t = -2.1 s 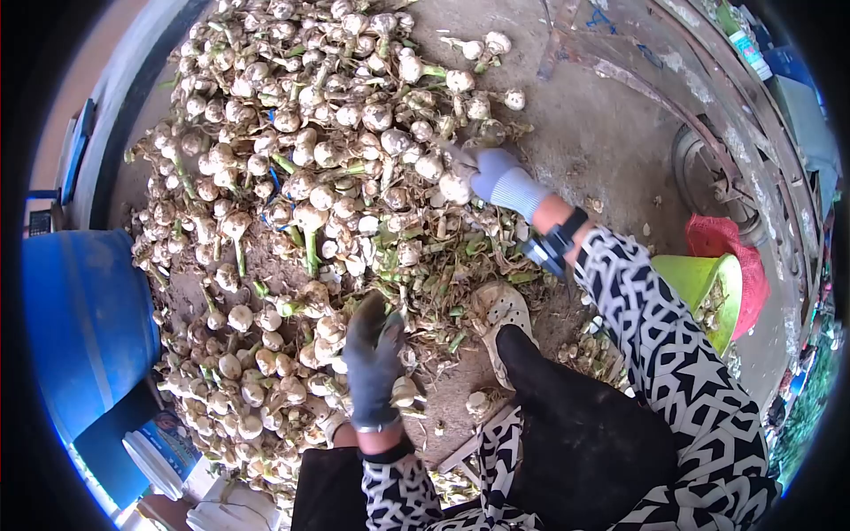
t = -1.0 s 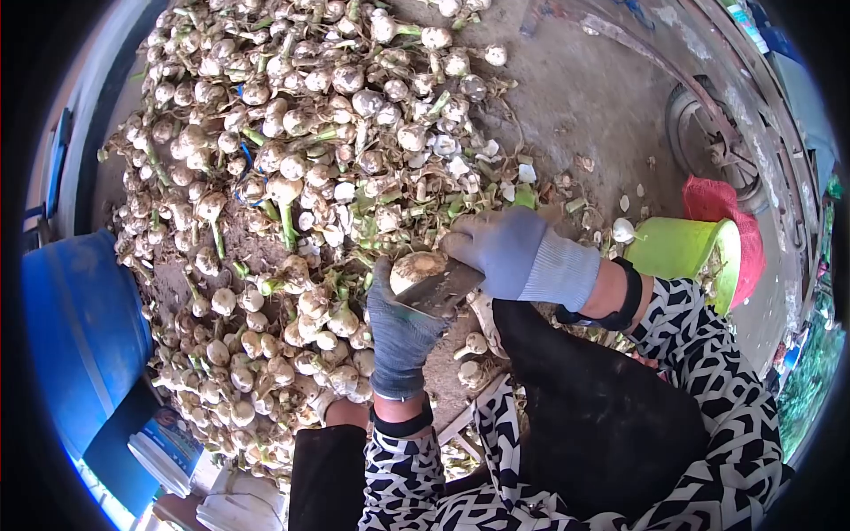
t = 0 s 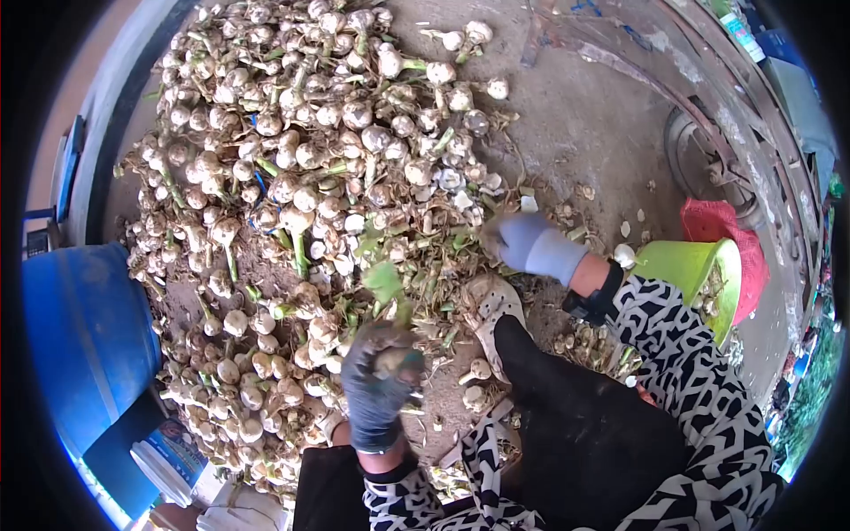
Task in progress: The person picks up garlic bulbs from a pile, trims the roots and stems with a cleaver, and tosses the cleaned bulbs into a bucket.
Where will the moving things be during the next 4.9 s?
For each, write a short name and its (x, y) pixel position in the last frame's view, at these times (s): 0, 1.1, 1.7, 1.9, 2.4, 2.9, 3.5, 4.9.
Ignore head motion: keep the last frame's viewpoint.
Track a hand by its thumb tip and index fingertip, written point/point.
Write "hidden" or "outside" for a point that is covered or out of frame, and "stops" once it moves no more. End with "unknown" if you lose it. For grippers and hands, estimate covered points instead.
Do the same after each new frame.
metal cleaver: (486, 235) (421, 301) (455, 242) (442, 281) (431, 265) (386, 307) (450, 239) (439, 260)
garlic bulb: (418, 171) (397, 288) (408, 319) (380, 367) hidden hidden hidden hidden
large garlic bulb with thick stem: (297, 218) (297, 218) (297, 218) (297, 218) (295, 214) (365, 281) (421, 319) hidden
left hand: (422, 357)/(406, 341) (421, 311)/(391, 279) (410, 324)/(404, 301) (388, 370)/(376, 347) (310, 223)/(283, 210) (403, 300)/(357, 260) (459, 355)/(408, 282) (268, 280)/(250, 282)
right hand: (488, 245)/(492, 243) (444, 278)/(434, 261) (445, 286)/(442, 284) (453, 295)/(451, 289) (438, 283)/(441, 272) (427, 290)/(419, 271) (467, 276)/(461, 271) (437, 281)/(444, 270)

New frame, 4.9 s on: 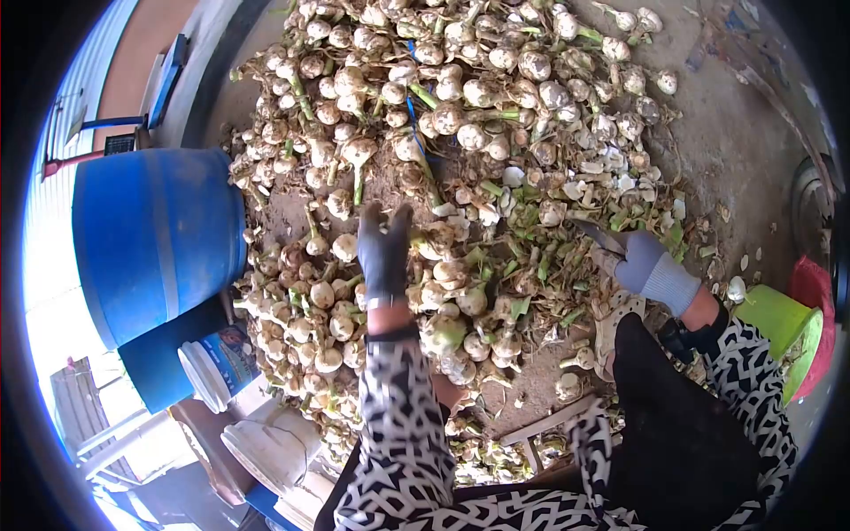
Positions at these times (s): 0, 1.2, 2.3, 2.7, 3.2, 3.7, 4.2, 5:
metal cleaver: (600, 238) hidden (584, 245) (532, 306) (570, 255) (618, 240) (624, 218) (522, 257)
large garlic bulb: (409, 146) hidden (411, 206) (523, 266) (574, 303) (580, 297) (428, 333) hidden
garlic bulb: (340, 204) (340, 204) (340, 204) (340, 204) (340, 204) (340, 204) (340, 204) (515, 227)
left hand: (407, 211)/(382, 209) (817, 368)/(823, 349) (423, 224)/(402, 191) (555, 312)/(489, 234) (584, 334)/(545, 275) (585, 312)/(570, 266) (391, 263)/(374, 256) (545, 265)/(505, 205)

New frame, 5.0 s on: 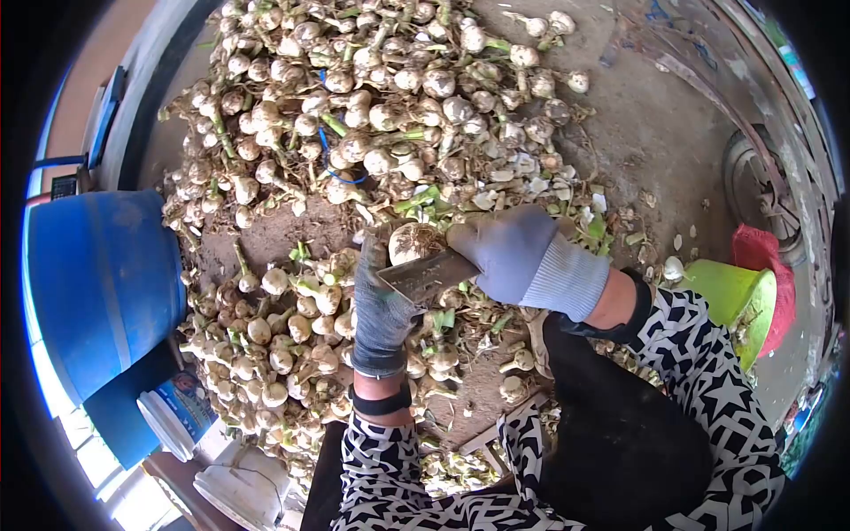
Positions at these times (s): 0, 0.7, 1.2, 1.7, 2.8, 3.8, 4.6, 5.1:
metal cleaver: (428, 275) (516, 208) (501, 267) (505, 234) (544, 202) (528, 230) (484, 277) (521, 216)
garlic bulb: (416, 247) (477, 283) (432, 360) hidden hidden hidden hidden hidden
garlic bulb: (339, 191) (339, 191) (339, 191) (343, 186) (501, 273) hidden hidden hidden
garlic bulb: (377, 162) (377, 162) (377, 162) (377, 162) (377, 162) (354, 144) (462, 256) (500, 283)
left hand: (447, 280)/(406, 227) (491, 317)/(458, 247) (466, 361)/(450, 332) (363, 192)/(335, 198) (534, 307)/(495, 241) (366, 145)/(353, 144) (502, 282)/(448, 237) (529, 300)/(496, 249)
right hand: (460, 261)/(471, 245) (518, 253)/(515, 258) (511, 270)/(517, 262) (501, 255)/(502, 246) (531, 251)/(521, 251) (526, 251)/(522, 231) (519, 248)/(516, 228) (529, 255)/(513, 251)

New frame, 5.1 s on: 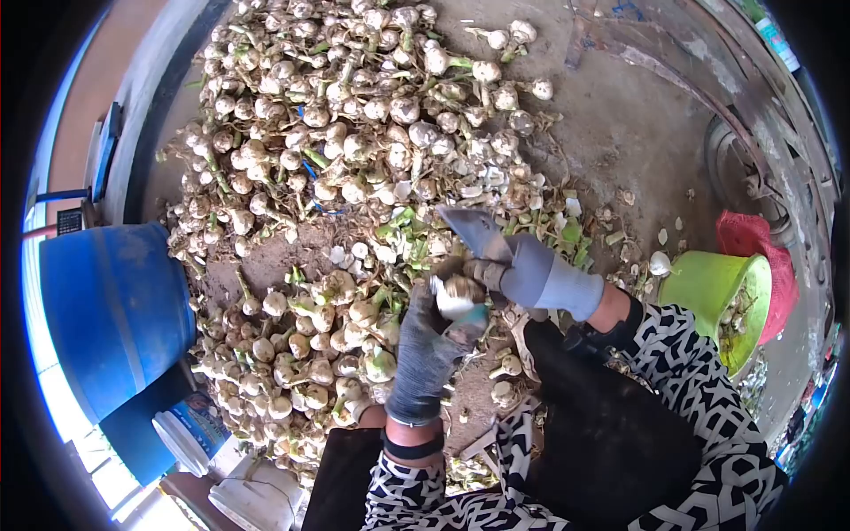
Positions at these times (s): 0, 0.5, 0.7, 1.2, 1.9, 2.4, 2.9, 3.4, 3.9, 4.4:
metal cleaver: (475, 232) (491, 239) (472, 248) (487, 244) (514, 233) (537, 229) (556, 225) (560, 217) (538, 218) (534, 249)
small garlic bulb with green stem: hidden hidden hidden (359, 255) (407, 265) (628, 256) hidden hidden hidden hidden
small garlic bulb: hidden hidden hidden hidden (408, 244) (649, 239) hidden hidden hidden hidden
garlic bulb: hidden hidden hidden hidden hidden hidden hidden hidden (402, 218) (511, 209)
left hand: (475, 310)/(450, 265) (363, 334)/(349, 326) (363, 214)/(326, 193) (353, 249)/(358, 238) (378, 247)/(403, 231) (607, 210)/(641, 213) (571, 229)/(566, 212) (429, 233)/(404, 209) (403, 230)/(391, 210) (523, 238)/(517, 191)
right hand: (485, 268)/(472, 264) (491, 266)/(492, 259) (478, 266)/(482, 259) (486, 265)/(485, 250) (509, 257)/(514, 264) (566, 276)/(567, 270) (558, 263)/(553, 261) (548, 244)/(551, 251) (531, 243)/(536, 256) (528, 251)/(532, 247)

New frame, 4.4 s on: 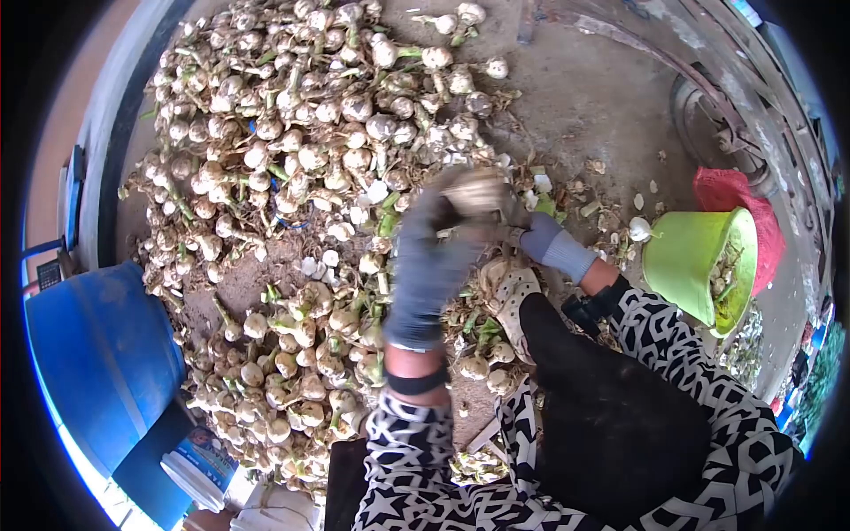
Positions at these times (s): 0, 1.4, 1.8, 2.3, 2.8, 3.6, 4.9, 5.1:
metal cleaver: (507, 231) (497, 202) (463, 219) (484, 181) (480, 208) (501, 188) (469, 264) (517, 210)
garlic bulb: hidden (385, 170) (417, 206) (425, 217) (437, 233) (437, 320) hidden hidden
garlic bulb: (478, 104) (478, 104) (478, 104) (478, 104) (478, 104) (478, 104) (447, 248) (513, 301)
left hand: (493, 222)/(480, 173) (400, 185)/(390, 168) (429, 214)/(420, 204) (461, 242)/(460, 224) (457, 249)/(425, 212) (458, 343)/(438, 312) (481, 263)/(444, 226) (520, 301)/(487, 243)
right hand: (502, 234)/(505, 229) (495, 227)/(503, 230) (482, 219)/(482, 213) (484, 218)/(476, 211) (475, 218)/(474, 203) (499, 193)/(502, 187) (498, 246)/(490, 220) (516, 224)/(516, 211)

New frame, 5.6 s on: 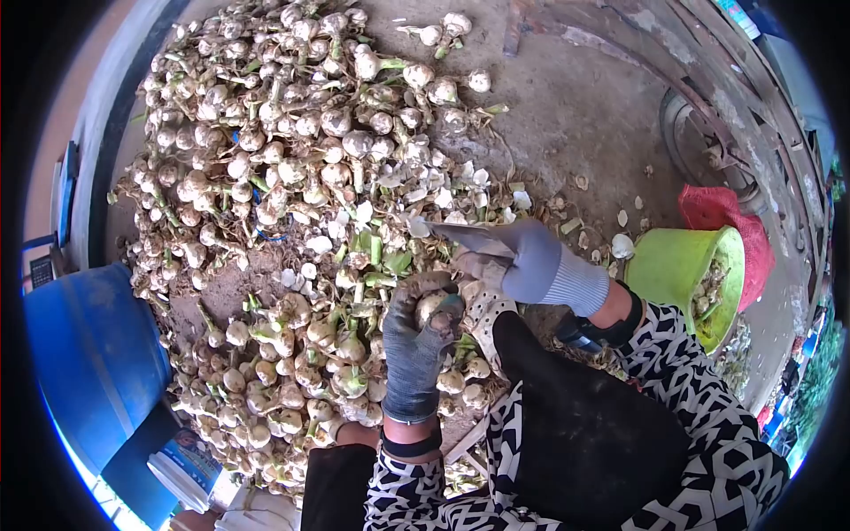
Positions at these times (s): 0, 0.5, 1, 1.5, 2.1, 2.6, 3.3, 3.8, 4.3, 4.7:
metal cleaver: (470, 239) (408, 198) (463, 200) (435, 288) (466, 219) (482, 224) (447, 236) (440, 237) (467, 240) (472, 122)
garlic bulb: (416, 154) (418, 150) (414, 251) (412, 270) (446, 297) (422, 359) hidden hidden hidden hidden
garlic bulb: (453, 121) (453, 121) (453, 121) (453, 121) (453, 121) (453, 121) (392, 247) (419, 283) (427, 285) hidden
left hand: (457, 314)/(441, 278) (365, 384)/(356, 381) (427, 291)/(409, 261) (415, 312)/(396, 266) (464, 319)/(436, 265) (423, 355)/(432, 339) (415, 270)/(395, 236) (465, 311)/(430, 258) (460, 302)/(428, 265) (395, 380)/(382, 373)
right hand: (471, 263)/(465, 258) (439, 200)/(434, 191) (434, 260)/(414, 251) (467, 274)/(448, 247) (471, 258)/(466, 256) (488, 237)/(487, 232) (451, 270)/(444, 261) (480, 238)/(473, 230) (471, 274)/(468, 279) (465, 123)/(472, 118)

